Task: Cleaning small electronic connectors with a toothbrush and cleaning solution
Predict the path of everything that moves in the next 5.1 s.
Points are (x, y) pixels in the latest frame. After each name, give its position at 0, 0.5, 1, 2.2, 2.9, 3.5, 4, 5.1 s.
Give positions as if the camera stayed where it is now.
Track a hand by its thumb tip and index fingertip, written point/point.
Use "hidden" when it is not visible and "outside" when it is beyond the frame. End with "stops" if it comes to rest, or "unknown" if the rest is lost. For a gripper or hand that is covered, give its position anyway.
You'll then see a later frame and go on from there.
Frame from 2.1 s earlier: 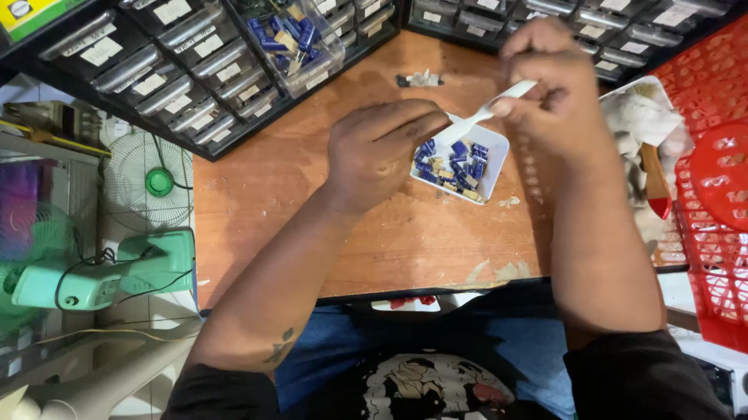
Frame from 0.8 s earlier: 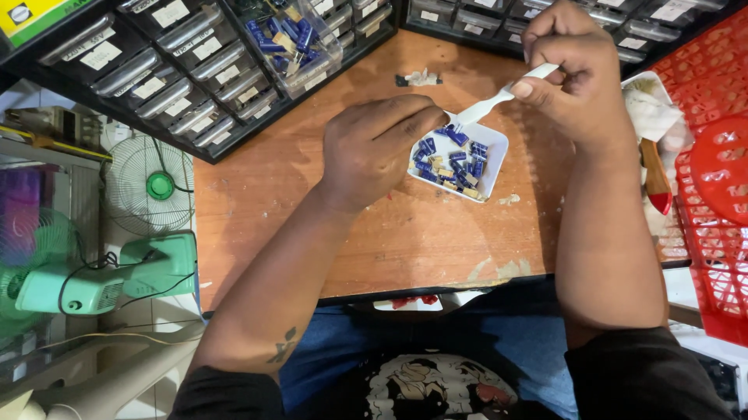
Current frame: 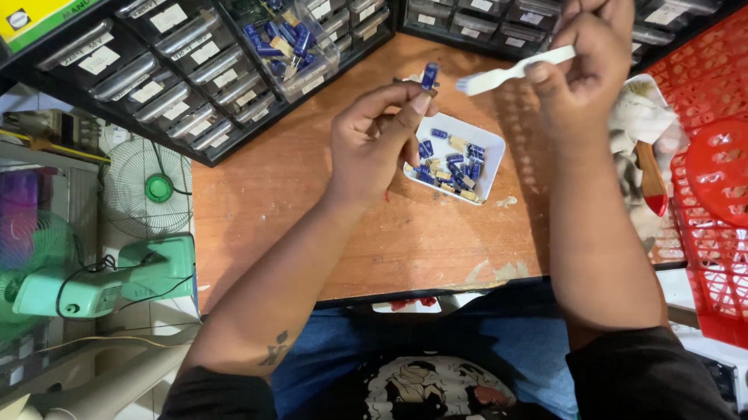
white toothbrush: (517, 71) (481, 74) (485, 71) (490, 72) (482, 71) (474, 78) (489, 67) (493, 63)
left hand: (420, 103)/(428, 97) (419, 103)/(423, 89) (421, 103)/(425, 89) (425, 101)/(432, 88) (424, 99)/(430, 90) (418, 100)/(423, 81) stops
right hand: (537, 63)/(556, 62) (491, 72)/(526, 67) (490, 73)/(532, 57) (497, 66)/(537, 60) (490, 65)/(531, 62) (481, 74)/(525, 74) (499, 57)/(538, 62) (504, 53)/(542, 67)

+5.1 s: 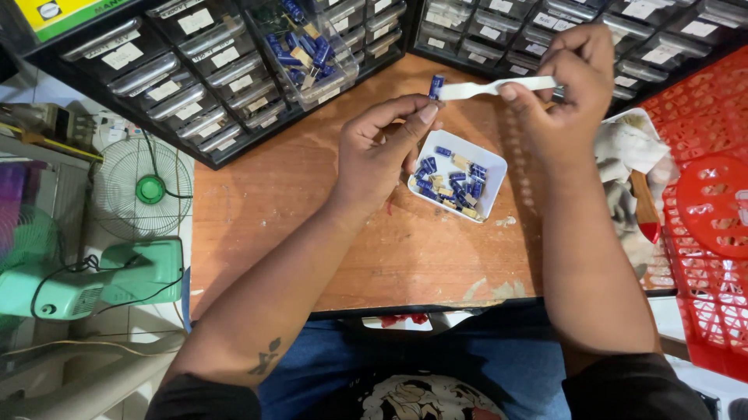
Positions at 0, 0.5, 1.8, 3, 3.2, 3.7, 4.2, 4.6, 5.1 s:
white toothbrush: (498, 87) (486, 92) (494, 83) (564, 39) (553, 86) (591, 46) (381, 27) (428, 16) (392, 95)
small blue capacitor: (436, 87) (436, 84) (430, 85) (436, 90) (456, 108) (471, 28) (406, 63) (351, 92) (375, 87)
left hand: (428, 114)/(435, 101) (426, 115)/(430, 98) (425, 113)/(426, 103) (427, 110)/(432, 111) (442, 129)/(446, 119) (423, 108)/(429, 114) (436, 122)/(429, 137) (435, 123)/(423, 144) (458, 184)/(436, 202)
right hand: (510, 78)/(544, 94) (494, 86)/(531, 87) (507, 81)/(540, 87) (578, 44)/(582, 90) (466, 108)/(526, 110) (491, 32)/(548, 67) (325, 35)/(403, 49) (411, 19)/(433, 36) (395, 110)/(375, 87)

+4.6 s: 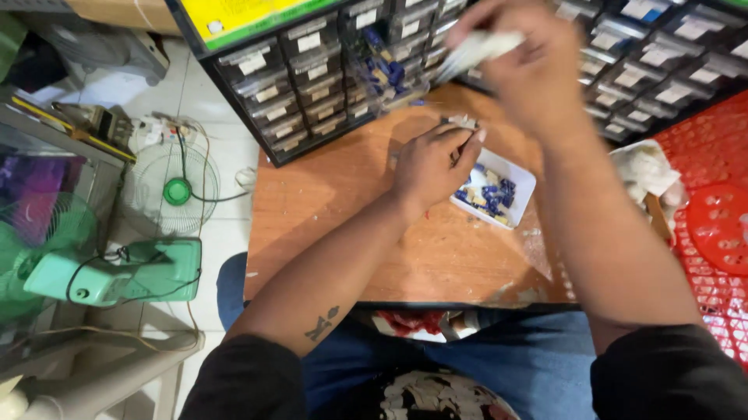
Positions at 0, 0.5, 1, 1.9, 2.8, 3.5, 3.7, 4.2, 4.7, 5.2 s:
white toothbrush: (491, 47) (433, 113) (453, 108) (438, 82) (388, 98) (527, 59) (631, 67) (538, 144) (562, 141) (594, 110)
left hand: (480, 135)/(465, 153) (505, 184)/(482, 200) (514, 198)/(497, 206) (514, 215)/(506, 212) (510, 212)/(503, 207) (509, 196)/(497, 194) (494, 164)/(485, 168) (499, 155)/(507, 143) (491, 161)/(489, 160) (462, 191)/(473, 189)
right hand: (474, 48)/(495, 62) (435, 126)/(419, 105) (460, 102)/(442, 99) (396, 69)/(402, 85) (393, 73)/(366, 54) (486, 25)/(506, 25) (600, 45)/(541, 68) (521, 136)/(510, 207) (539, 138)/(485, 174) (572, 92)/(521, 123)

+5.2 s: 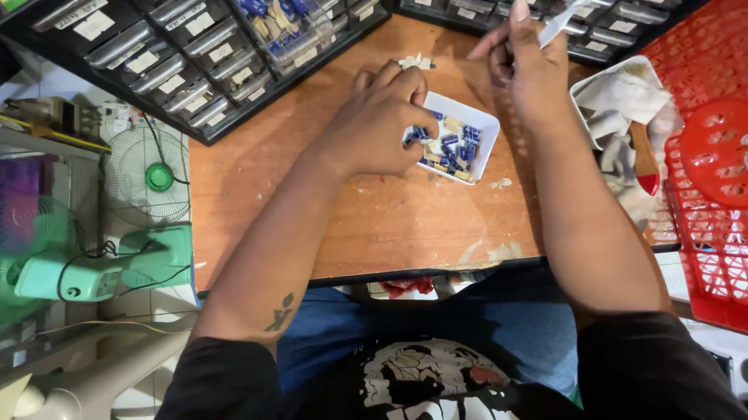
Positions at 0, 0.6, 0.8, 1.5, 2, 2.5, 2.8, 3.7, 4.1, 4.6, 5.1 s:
white toothbrush: (554, 26) (536, 28) (514, 39) (448, 60) (461, 47) (447, 54) (450, 54) (470, 31) (478, 20) (461, 53) (456, 82)
small blue capacitor: hidden (438, 118) (419, 65) (417, 46) (418, 45) (422, 32) (420, 32) (402, 27) (399, 34) (415, 55) (442, 90)
left hand: (415, 146)/(426, 143) (436, 124)/(436, 117) (429, 96)/(418, 78) (400, 53)/(397, 37) (404, 58)/(406, 43) (404, 59)/(405, 36) (401, 60)/(403, 34) (391, 51)/(392, 30) (382, 45)/(388, 28) (398, 55)/(404, 43) (420, 73)/(425, 65)
right hand: (523, 5)/(474, 56) (496, 14)/(465, 66) (483, 32)/(473, 71) (447, 55)/(451, 65) (466, 46)/(463, 61) (452, 54)/(454, 65) (451, 55)/(455, 60) (471, 34)/(471, 34) (489, 31)/(479, 53) (463, 43)/(465, 73) (452, 57)/(460, 108)

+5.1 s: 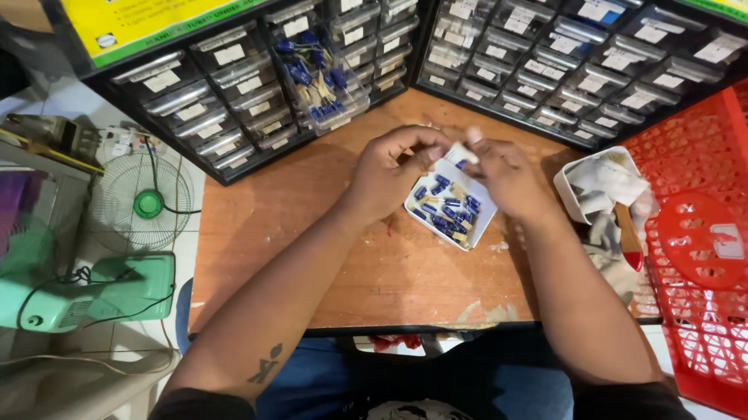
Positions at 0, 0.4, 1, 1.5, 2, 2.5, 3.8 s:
white toothbrush: (470, 157) (480, 158) (487, 133) (460, 136) (495, 153) (469, 92) (500, 129)
small blue capacitor: (460, 165) (462, 167) (439, 129) (442, 117) (463, 150) (422, 98) hidden
white square tray of capacitors: (451, 205) (451, 205) (451, 205) (451, 205) (451, 205) (451, 205) (465, 212)
left hand: (442, 148)/(447, 141) (448, 153)/(452, 147) (424, 131)/(426, 119) (425, 131)/(420, 114) (447, 153)/(448, 139) (441, 142)/(444, 135) (453, 215)/(450, 209)
right hand: (469, 136)/(471, 179) (473, 120)/(471, 175) (509, 131)/(492, 148) (461, 137)/(470, 139) (447, 153)/(457, 139) (404, 100)/(409, 85) (491, 119)/(493, 120)

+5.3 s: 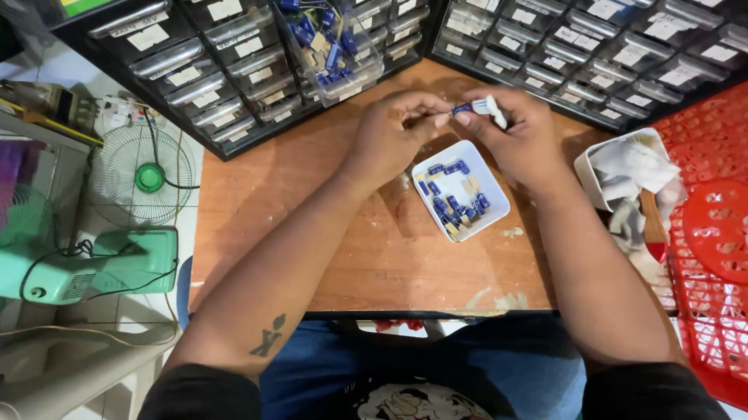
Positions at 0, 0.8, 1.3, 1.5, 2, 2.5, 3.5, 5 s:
white toothbrush: (497, 114) (487, 108) (495, 104) (492, 106) (496, 101) stops
small blue capacitor: (463, 108) (447, 102) (452, 91) (454, 94) (454, 92) (455, 89) (453, 99) (448, 87)
left hand: (448, 119)/(451, 105) (429, 121)/(436, 108) (443, 113)/(445, 105) (446, 114)/(447, 104) (448, 119)/(448, 111) (449, 116)/(451, 108) (448, 116)/(451, 115) (442, 111)/(444, 109)
right hand: (455, 113)/(465, 91) (463, 120)/(471, 99) (481, 104)/(494, 108) (478, 102)/(490, 107) (479, 97)/(491, 105) (482, 95)/(490, 105) (482, 93)/(491, 107) (483, 93)/(494, 110)

